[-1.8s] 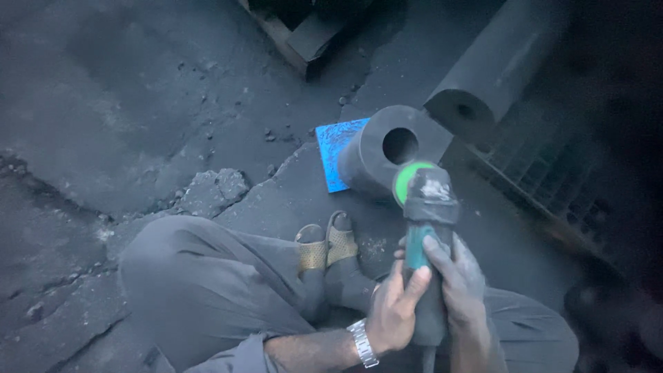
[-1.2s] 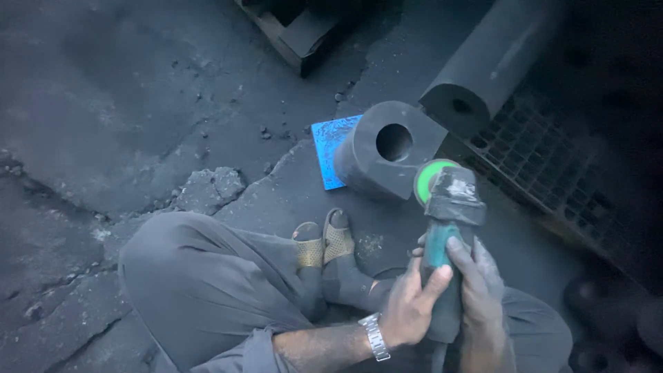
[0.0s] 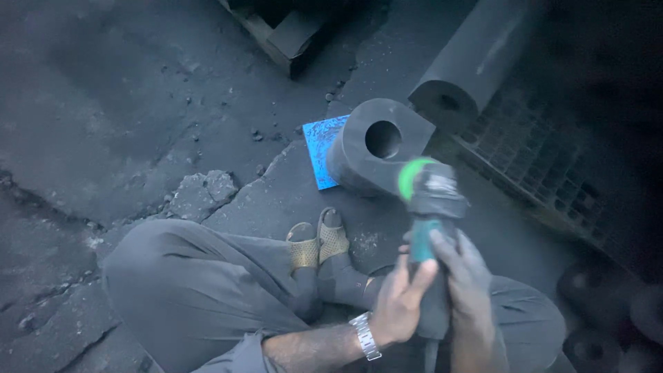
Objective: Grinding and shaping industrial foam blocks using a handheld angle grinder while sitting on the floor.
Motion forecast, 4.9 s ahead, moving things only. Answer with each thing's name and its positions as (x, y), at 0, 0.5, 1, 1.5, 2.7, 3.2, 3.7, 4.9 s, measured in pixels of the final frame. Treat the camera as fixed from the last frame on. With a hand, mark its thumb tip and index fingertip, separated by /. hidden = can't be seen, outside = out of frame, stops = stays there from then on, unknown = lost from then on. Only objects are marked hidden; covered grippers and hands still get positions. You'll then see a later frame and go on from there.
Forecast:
angle grinder with green disc: (432, 233) (432, 250) (428, 247) (422, 245) (465, 238) (482, 269) (489, 272) (448, 213)
left hand: (421, 263)/(421, 248) (430, 284)/(423, 270) (422, 281)/(416, 262) (419, 279)/(421, 262) (450, 266)/(437, 253) (440, 188)/(433, 139) (406, 265)/(398, 246) (426, 263)/(418, 267)
right hand: (433, 233)/(419, 228) (436, 252)/(422, 243) (430, 249)/(417, 243) (426, 247)/(414, 241) (475, 241)/(455, 234) (500, 267)/(476, 254) (511, 276)/(481, 253) (449, 209)/(439, 201)

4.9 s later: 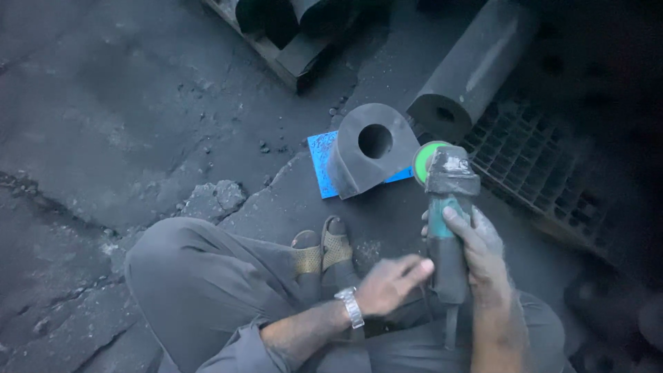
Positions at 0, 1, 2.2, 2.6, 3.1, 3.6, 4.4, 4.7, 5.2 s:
angle grinder with green disc: (446, 216) (394, 202) (447, 220) (470, 272) (450, 255) (451, 256) (457, 254) (434, 216) (415, 205)
dark D-shaped foam block with bore: (371, 151) (371, 151) (371, 151) (385, 147) (358, 139) (368, 142) stops
left hand: (427, 265)/(419, 271) (401, 260)/(395, 253) (409, 243)/(402, 248) (416, 154)/(393, 108) (401, 187)/(405, 141) (369, 208)/(363, 162) (402, 231)/(393, 194) (423, 253)/(417, 264) (403, 245)/(410, 244)
right hand: (447, 212)/(438, 205) (388, 207)/(392, 196) (448, 214)/(444, 206) (480, 281)/(459, 268) (459, 260)/(438, 251) (458, 257)/(439, 249) (467, 251)/(450, 241) (432, 212)/(423, 208) (406, 202)/(409, 195)

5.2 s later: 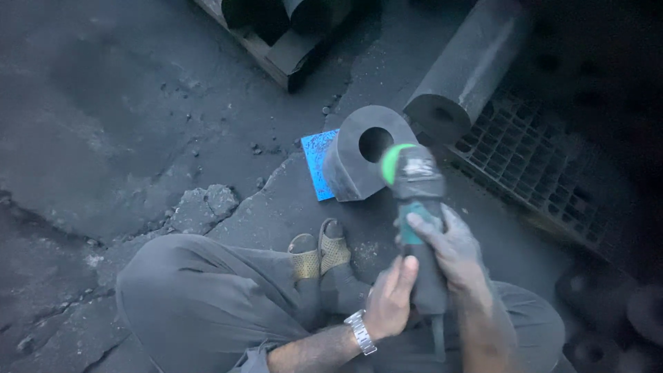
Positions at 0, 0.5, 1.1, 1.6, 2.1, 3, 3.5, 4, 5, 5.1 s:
angle grinder with green disc: (420, 221) (429, 218) (437, 222) (438, 221) (436, 214) (490, 282) (479, 281) (480, 285) (397, 253) (381, 260)
dark D-shaped foam block with bore: (367, 152) (367, 152) (367, 152) (367, 152) (367, 152) (376, 156) (378, 158) (376, 151) (375, 166) (380, 169)
left hand: (409, 263)/(414, 259) (415, 269)/(410, 255) (424, 280)/(427, 260) (431, 273)/(429, 262) (423, 275)/(424, 255) (440, 175)/(428, 126) (393, 188)/(376, 152) (398, 161)/(370, 140) (335, 198)/(317, 177) (327, 200)/(312, 177)
right hand: (412, 220)/(413, 210) (416, 217)/(417, 209) (426, 226)/(434, 212) (427, 224)/(436, 207) (424, 218)/(433, 201) (511, 280)/(488, 264) (492, 281)/(468, 268) (495, 284)/(468, 271) (387, 261)/(390, 247) (369, 261)/(370, 251)

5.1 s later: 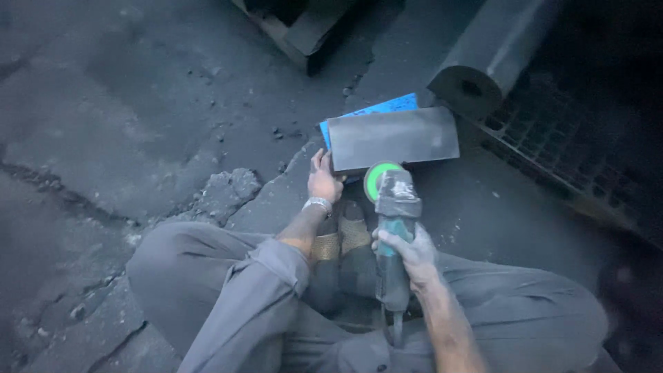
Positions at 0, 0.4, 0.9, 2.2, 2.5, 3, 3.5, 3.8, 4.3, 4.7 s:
angle grinder with green disc: (394, 230) (350, 228) (336, 230) (371, 223) (437, 209) (381, 209) (458, 201) (398, 205) (474, 201) (386, 208)
left hand: (341, 176)/(325, 154) (327, 239)/(346, 244) (325, 257)/(333, 251) (364, 252)/(363, 253) (421, 230)/(413, 243) (378, 238)/(381, 240) (445, 220)/(430, 232) (398, 235)/(389, 239) (463, 225)/(443, 232) (384, 257)/(376, 240)
right hand: (381, 231)/(383, 222) (335, 238)/(345, 223) (322, 242)/(331, 225) (357, 231)/(369, 220) (419, 210)/(427, 205) (368, 217)/(378, 205) (443, 200)/(448, 196) (386, 213)/(397, 200) (462, 201)/(464, 198) (375, 217)/(385, 207)

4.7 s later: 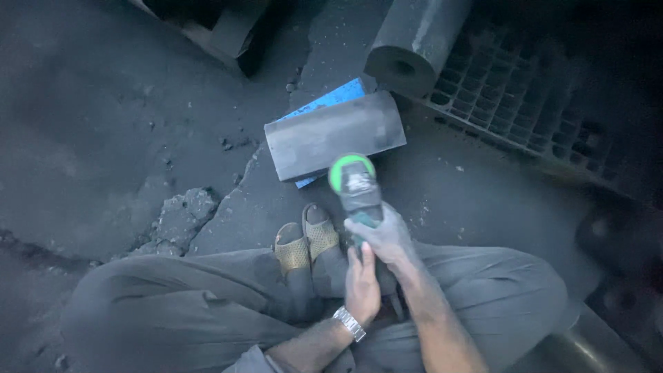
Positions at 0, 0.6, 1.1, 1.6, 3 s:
angle grinder with green disc: (363, 212) (391, 207) (399, 207) (373, 209) (503, 230)
left hand: (369, 262)/(360, 245) (391, 235)/(374, 236) (396, 238)/(383, 239) (373, 239)/(363, 240) (413, 183)/(401, 152)
right hand: (349, 225)/(360, 212) (378, 212)/(385, 205) (384, 213)/(394, 204) (360, 214)/(365, 205) (504, 217)/(501, 212)

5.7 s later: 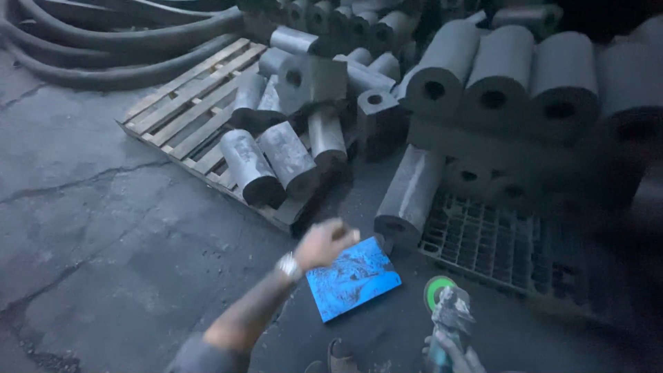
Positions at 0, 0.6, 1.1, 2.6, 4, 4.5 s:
angle grinder with green disc: (449, 326) (427, 350) (415, 346) (383, 319) (376, 319) (390, 333)
dark D-shaped foam block with bore: (312, 81) (352, 93) hidden hidden hidden hidden
left hand: (358, 237)/(344, 238) outside/(385, 369) outside/(403, 368) (381, 370)/(379, 340) (374, 365)/(375, 336) outside/(388, 346)
right hand: (447, 352)/(442, 349) (431, 341)/(420, 338) (434, 346)/(415, 331) outside outside outside

